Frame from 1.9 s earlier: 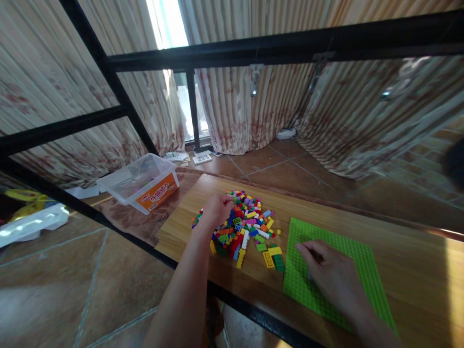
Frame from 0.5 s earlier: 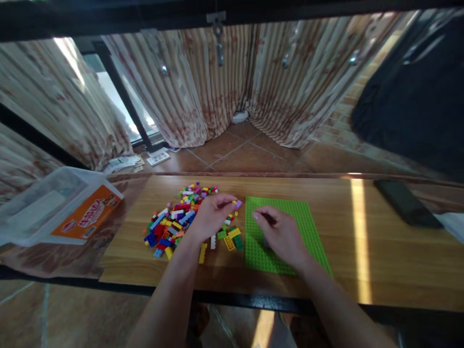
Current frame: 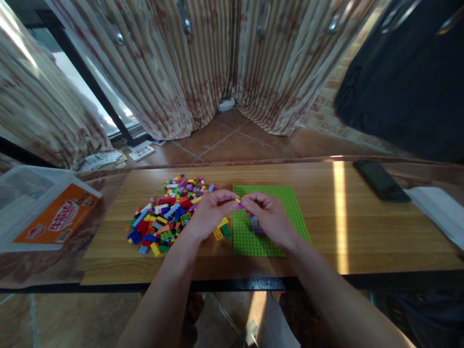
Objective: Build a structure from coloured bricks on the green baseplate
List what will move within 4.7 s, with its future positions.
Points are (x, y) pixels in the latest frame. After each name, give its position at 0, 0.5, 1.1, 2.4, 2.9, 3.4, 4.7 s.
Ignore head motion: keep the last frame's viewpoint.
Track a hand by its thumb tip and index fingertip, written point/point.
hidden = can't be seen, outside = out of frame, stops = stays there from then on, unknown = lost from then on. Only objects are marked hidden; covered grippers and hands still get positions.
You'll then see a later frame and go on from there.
small purple brick: (239, 206) (270, 196) (265, 209) (261, 213) (265, 208) (258, 212) hidden
small yellow brick: (238, 201) (227, 197) (230, 198) (230, 203) (229, 202) (231, 203) (244, 208)
left hand: (242, 205)/(241, 203) (227, 200)/(229, 201) (228, 201)/(232, 203) (229, 206)/(230, 208) (229, 206)/(231, 207) (229, 206)/(232, 208) (241, 211)/(249, 202)
right hand: (242, 199)/(242, 207) (270, 196)/(269, 194) (268, 208)/(265, 211) (261, 213)/(260, 217) (266, 207)/(264, 208) (259, 210)/(258, 210) (248, 211)/(241, 208)

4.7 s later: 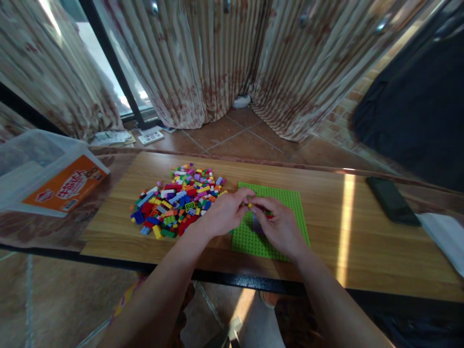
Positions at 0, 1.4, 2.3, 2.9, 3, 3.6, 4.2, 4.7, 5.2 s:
small yellow brick: (250, 205) (262, 201) (281, 192) (286, 191) (286, 191) (274, 194) (266, 211) stops
left hand: (247, 208)/(256, 200) (203, 195)/(203, 200) (268, 207)/(272, 211) (268, 211)/(270, 215) (267, 212)/(270, 216) (272, 200)/(276, 196) (258, 195)/(258, 196) (257, 196)/(259, 198) (257, 200)/(261, 201)
right hand: (255, 208)/(247, 204) (265, 200)/(260, 199) (286, 193)/(278, 189) (292, 191)/(282, 188) (292, 192)/(283, 189) (277, 197)/(271, 196) (271, 208)/(266, 214) stops

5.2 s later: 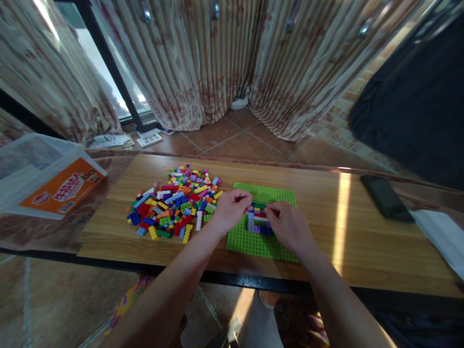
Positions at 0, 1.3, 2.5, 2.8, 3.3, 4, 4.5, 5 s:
small magenta brick: (229, 206) (229, 206) (229, 206) (229, 206) (244, 207) (266, 208) (262, 213) (261, 212)
left hand: (251, 200)/(255, 201) (252, 201)/(255, 203) (249, 197)/(252, 200) (231, 181)/(232, 182) (220, 179)/(220, 179) (219, 179)/(221, 180) (220, 180)/(222, 181) (222, 182)/(224, 182)
right hand: (267, 209)/(264, 214) (263, 210)/(262, 215) (266, 204)/(266, 209) (270, 195)/(267, 199) (229, 205)/(229, 205) (269, 207)/(266, 207) (264, 214)/(260, 217) (261, 212)/(258, 216)

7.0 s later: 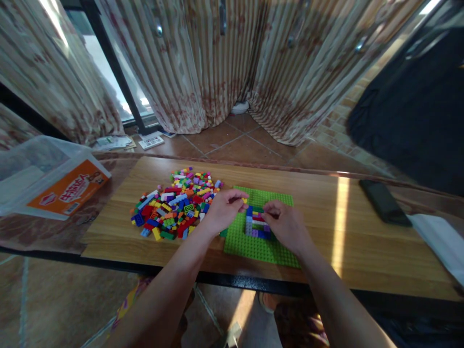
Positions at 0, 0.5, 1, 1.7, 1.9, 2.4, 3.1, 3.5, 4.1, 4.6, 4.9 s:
small yellow brick: (245, 200) (252, 206) (264, 208) (262, 215) hidden hidden hidden hidden hidden hidden hidden
left hand: (244, 202)/(249, 200) (252, 207)/(256, 201) (250, 208)/(257, 199) (249, 209)/(257, 205) (249, 209)/(257, 205) (249, 210)/(257, 205) (249, 210)/(257, 206) (249, 211)/(257, 206) (248, 211)/(256, 206) (254, 218)/(261, 211) (262, 244)/(270, 222)
right hand: (264, 214)/(262, 212) (255, 210)/(250, 206) (265, 212)/(260, 208) (263, 216)/(260, 218) (262, 216)/(260, 220) (262, 216)/(258, 216) (266, 213)/(264, 207) (266, 214)/(264, 211) (266, 214)/(262, 211) (281, 203)/(276, 205) (276, 203)/(272, 207)

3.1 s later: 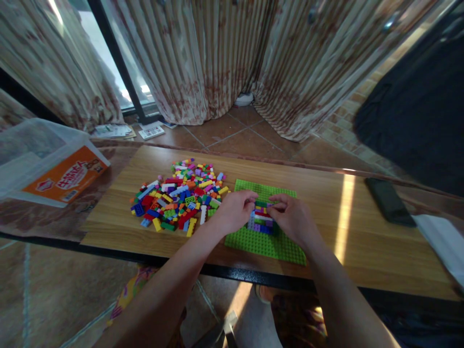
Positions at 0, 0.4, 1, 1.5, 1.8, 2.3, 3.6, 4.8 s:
left hand: (252, 204)/(260, 199) (252, 204)/(260, 200) (251, 204)/(259, 200) (257, 212)/(264, 205) (263, 238)/(272, 217) (270, 229)/(274, 212) (213, 195)/(214, 198) (265, 206)/(262, 192)
right hand: (269, 208)/(267, 202) (269, 209)/(267, 206) (269, 208)/(265, 205) (284, 198)/(279, 200) (280, 198)/(275, 201) (278, 198)/(274, 202) (288, 195)/(283, 198) (266, 206)/(261, 203)

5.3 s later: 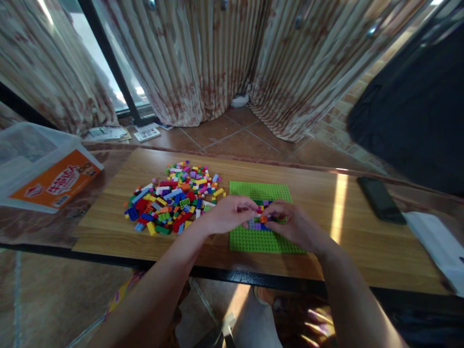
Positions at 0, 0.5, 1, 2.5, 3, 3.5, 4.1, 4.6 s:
left hand: (258, 216)/(260, 215) (261, 220)/(264, 221) (262, 219)/(263, 222) (235, 189)/(238, 186) (225, 183)/(227, 179) (209, 174)/(212, 169) (190, 172)/(193, 169) (183, 210)/(191, 206)
right hand: (266, 223)/(262, 221) (265, 223)/(262, 220) (266, 218)/(266, 220) (262, 213)/(271, 219) (260, 217)/(273, 225) (258, 214)/(271, 223) (210, 225)/(206, 217) (211, 223)/(205, 216)

